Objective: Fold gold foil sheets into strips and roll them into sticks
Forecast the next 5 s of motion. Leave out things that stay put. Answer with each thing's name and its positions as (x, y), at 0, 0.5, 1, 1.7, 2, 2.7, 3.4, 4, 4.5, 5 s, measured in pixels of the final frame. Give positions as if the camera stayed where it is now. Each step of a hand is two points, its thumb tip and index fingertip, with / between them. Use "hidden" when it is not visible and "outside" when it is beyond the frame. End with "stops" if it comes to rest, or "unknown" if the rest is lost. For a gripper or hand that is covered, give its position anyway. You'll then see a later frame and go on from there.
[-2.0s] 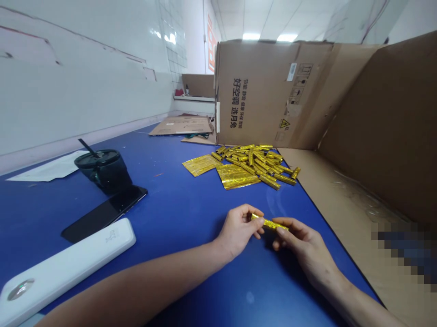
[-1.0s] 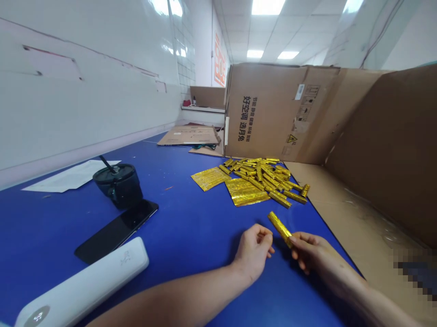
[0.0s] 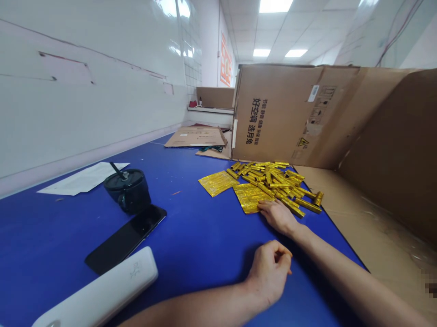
gold foil sheet with tan paper backing: (252, 198) (247, 197) (306, 214) (297, 249) (291, 248) (300, 272) (296, 275) (304, 268) stops
left hand: (287, 256)/(293, 260) (286, 259)/(293, 261) (307, 282)/(306, 257) (302, 292)/(296, 260) (302, 302)/(293, 262) (278, 253)/(276, 248) (283, 266)/(278, 260) (289, 253)/(283, 255) (284, 243)/(280, 251) (283, 243)/(281, 252)
right hand: (262, 211)/(255, 209) (254, 196)/(256, 201) (310, 230)/(315, 234) (321, 303)/(304, 265) (314, 273)/(302, 271) (316, 271)/(319, 280) (316, 266)/(316, 277) (330, 258)/(326, 262) (332, 261)/(327, 262) (328, 258)/(322, 261)

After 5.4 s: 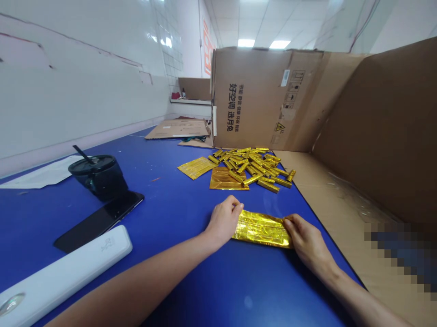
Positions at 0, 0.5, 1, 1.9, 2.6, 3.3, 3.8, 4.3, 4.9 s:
gold foil sheet with tan paper backing: (263, 230) (260, 232) (262, 231) (256, 224) (251, 225) (257, 225) stops
left hand: (241, 205)/(242, 208) (283, 294)/(279, 238) (287, 295)/(280, 240) unknown
right hand: (284, 221)/(283, 228) (285, 225)/(283, 231) (288, 224)/(286, 226) (262, 250)/(258, 220) (262, 233)/(263, 210) (254, 253)/(251, 220) unknown

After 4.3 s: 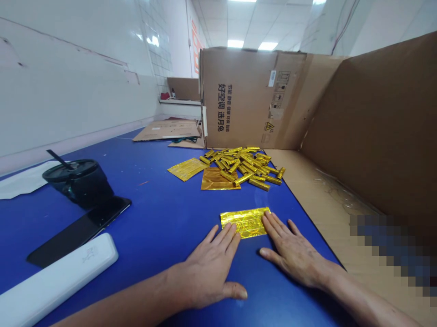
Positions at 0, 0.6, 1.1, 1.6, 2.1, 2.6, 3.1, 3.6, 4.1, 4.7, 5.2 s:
gold foil sheet with tan paper backing: (247, 223) (246, 223) (246, 224) (244, 222) (254, 214) (247, 227) (246, 228) (247, 228) (249, 230) (247, 224) (248, 225)
left hand: (249, 298)/(242, 237) (248, 298)/(242, 236) (240, 226)/(235, 215) (236, 215)/(234, 213) (240, 215)/(241, 215) (237, 236)/(239, 235) (248, 250)/(250, 224) (251, 259)/(247, 222) (253, 251)/(249, 216) (249, 257)/(247, 239) (247, 254)/(247, 240)
right hand: (262, 251)/(263, 219) (245, 258)/(243, 224) unknown

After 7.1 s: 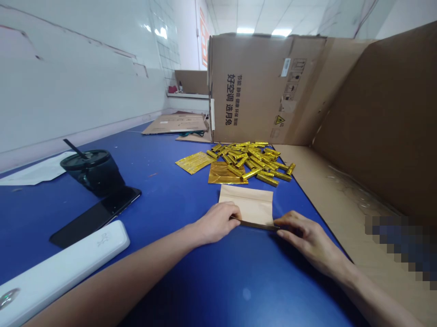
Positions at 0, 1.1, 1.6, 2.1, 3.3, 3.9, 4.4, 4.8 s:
gold foil sheet with tan paper backing: (247, 207) (252, 213) (253, 215) (252, 215) (253, 214) (253, 213) (258, 220) (260, 224)
left hand: (238, 222)/(241, 224) (231, 218)/(229, 219) (232, 215)/(229, 218) (229, 218)/(230, 215) (228, 215)/(231, 214) (254, 257)/(249, 224) (243, 229)/(238, 208) (254, 230)/(246, 201)
right hand: (279, 230)/(273, 226) (274, 226)/(277, 234) (275, 229)/(273, 234) (275, 228)/(274, 234) (253, 260)/(245, 233) (245, 272)/(245, 231) (239, 314)/(236, 254) (241, 302)/(223, 271)

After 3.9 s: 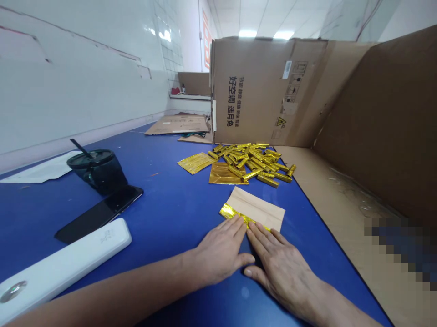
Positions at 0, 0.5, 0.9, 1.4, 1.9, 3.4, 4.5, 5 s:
gold foil sheet with tan paper backing: (253, 213) (258, 220) (260, 224) (260, 225) (262, 228) (252, 249) (254, 248) (255, 237)
left hand: (254, 257)/(249, 224) (243, 229)/(239, 208) (254, 231)/(247, 201) (254, 232)/(248, 202) (257, 240)/(255, 208) (230, 237)/(242, 230) (257, 315)/(249, 237) (258, 258)/(244, 247)
right hand: (245, 272)/(245, 231) (238, 312)/(236, 253) (240, 301)/(223, 270) (245, 316)/(225, 271) (253, 267)/(241, 253) (261, 244)/(262, 224) (275, 283)/(263, 225) (280, 258)/(267, 238)

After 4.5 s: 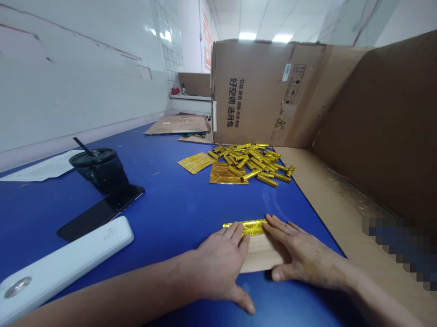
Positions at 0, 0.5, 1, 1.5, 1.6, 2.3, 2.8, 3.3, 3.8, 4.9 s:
gold foil sheet with tan paper backing: (254, 245) (255, 234) (255, 235) (254, 235) (254, 234) (253, 234) (253, 234) (254, 234) (253, 233) (253, 230)
left hand: (257, 309)/(249, 235) (258, 255)/(244, 245) (250, 238)/(247, 242) (245, 237)/(246, 240) (244, 238)/(245, 241) (242, 237)/(244, 238) (241, 238)/(243, 240) (241, 239)/(244, 239) (241, 237)/(244, 237) (262, 260)/(251, 231)
right hand: (275, 278)/(262, 224) (279, 254)/(267, 235) (278, 240)/(279, 251) (273, 233)/(277, 242) (272, 233)/(278, 242) (271, 233)/(275, 239) (271, 233)/(275, 239) (272, 233)/(275, 239) (272, 231)/(274, 237) (263, 244)/(259, 218)

